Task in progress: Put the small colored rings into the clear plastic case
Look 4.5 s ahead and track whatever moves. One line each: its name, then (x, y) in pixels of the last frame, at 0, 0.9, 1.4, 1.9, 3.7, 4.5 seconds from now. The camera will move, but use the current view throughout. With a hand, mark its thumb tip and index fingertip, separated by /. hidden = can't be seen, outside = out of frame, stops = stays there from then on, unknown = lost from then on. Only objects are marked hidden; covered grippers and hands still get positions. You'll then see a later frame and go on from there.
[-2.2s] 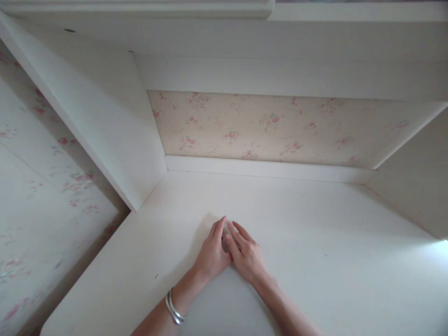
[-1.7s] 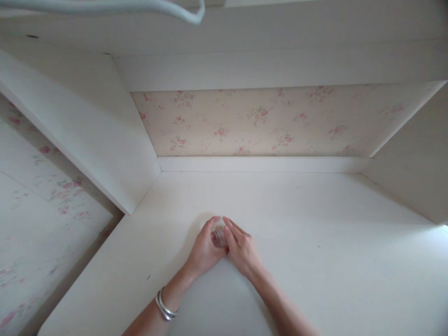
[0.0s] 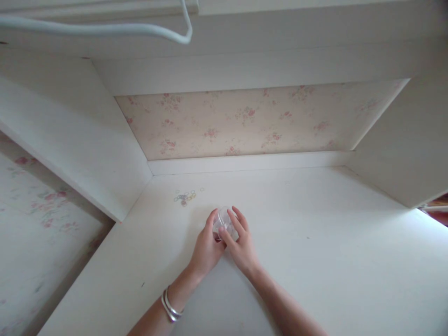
clear plastic case: (224, 225) (221, 237) (225, 230) (223, 222) (298, 209) (301, 206)
left hand: (227, 235)/(217, 210) (211, 223)/(215, 220) (215, 225)/(219, 221) (212, 224)/(218, 235) (221, 233)/(225, 237) (193, 210)/(191, 205)
right hand: (224, 229)/(227, 211) (229, 220)/(224, 219) (234, 217)/(229, 217) (225, 224)/(230, 209) (307, 202)/(309, 205) (224, 229)/(222, 233)

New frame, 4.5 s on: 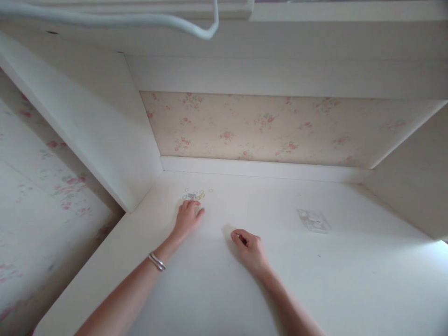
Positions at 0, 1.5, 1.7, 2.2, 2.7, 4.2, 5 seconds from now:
bunch of small colored rings: (194, 196) (226, 212) (225, 212) (240, 214) (238, 214) (242, 217) (238, 216)
left hand: (203, 210)/(201, 205) (207, 195)/(209, 193) (216, 215)/(219, 204) (236, 216)/(239, 217) (233, 219)/(236, 217) (236, 212)/(238, 210) (232, 206)/(235, 204)

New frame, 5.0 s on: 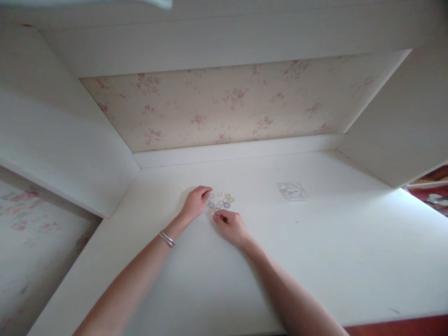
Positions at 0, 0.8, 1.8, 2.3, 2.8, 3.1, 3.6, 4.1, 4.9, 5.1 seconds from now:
left hand: (210, 192)/(214, 190) (212, 207)/(214, 208) (188, 221)/(191, 221) (180, 218)/(185, 217) (182, 217)/(186, 216) (183, 217)/(187, 217) stops
right hand: (216, 217)/(214, 220) (226, 211)/(224, 208) (226, 214)/(223, 214) (214, 220)/(211, 219) (224, 215)/(221, 209) (215, 218)/(211, 213) (215, 217)/(214, 219) (206, 227)/(204, 229) (223, 216)/(221, 218) (221, 215)/(218, 216)

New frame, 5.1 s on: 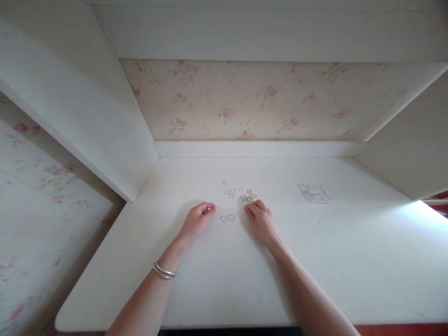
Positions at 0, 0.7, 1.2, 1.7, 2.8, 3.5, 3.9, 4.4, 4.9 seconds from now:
left hand: (216, 208)/(217, 210) (217, 208)/(217, 209) (238, 210)/(239, 212) (247, 201)/(248, 201) (233, 217)/(234, 218) (219, 210)/(221, 211) (219, 214)/(221, 215) stops
right hand: (248, 209)/(243, 210) (246, 214)/(241, 217) (254, 207)/(248, 208) (256, 205)/(251, 205) (255, 205)/(249, 206) (248, 211)/(245, 214) (238, 215)/(234, 215) (232, 221)/(230, 222) (242, 212)/(238, 213)

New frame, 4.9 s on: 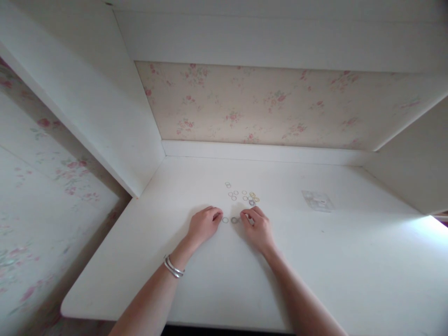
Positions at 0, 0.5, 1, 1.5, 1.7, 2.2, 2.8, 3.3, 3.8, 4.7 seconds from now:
left hand: (221, 214)/(224, 216) (221, 214)/(223, 215) (221, 214)/(223, 214) (221, 214)/(223, 214) (221, 214)/(223, 214) (232, 197)/(232, 195) (239, 214)/(241, 216) (242, 215)/(243, 218) (219, 206)/(219, 208) (219, 209)/(220, 210)
right hand: (244, 214)/(240, 215) (236, 201)/(234, 205) (246, 221)/(241, 222) (245, 223)/(240, 223) (247, 222)/(240, 222) (265, 207)/(260, 208) (263, 209)/(257, 208) (263, 208)/(257, 209) (255, 207)/(250, 205) (247, 215)/(242, 218)

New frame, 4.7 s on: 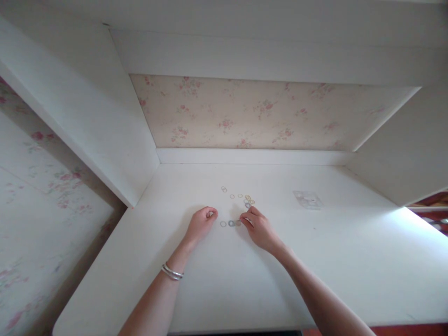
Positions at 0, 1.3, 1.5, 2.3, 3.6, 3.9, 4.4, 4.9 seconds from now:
yellow ring: hidden hidden (255, 201) (248, 220) (245, 221) (245, 221) (245, 221) hidden
left hand: (217, 213)/(218, 214) (218, 213)/(219, 214) (219, 213)/(219, 214) (219, 213)/(219, 215) (236, 210)/(234, 211) (227, 207)/(224, 209) stops
right hand: (244, 217)/(239, 221) (252, 208)/(250, 205) (259, 204)/(255, 201) (254, 216)/(250, 216) (255, 214)/(251, 213) (254, 213)/(250, 208) (253, 212)/(248, 213) (236, 223)/(232, 224)

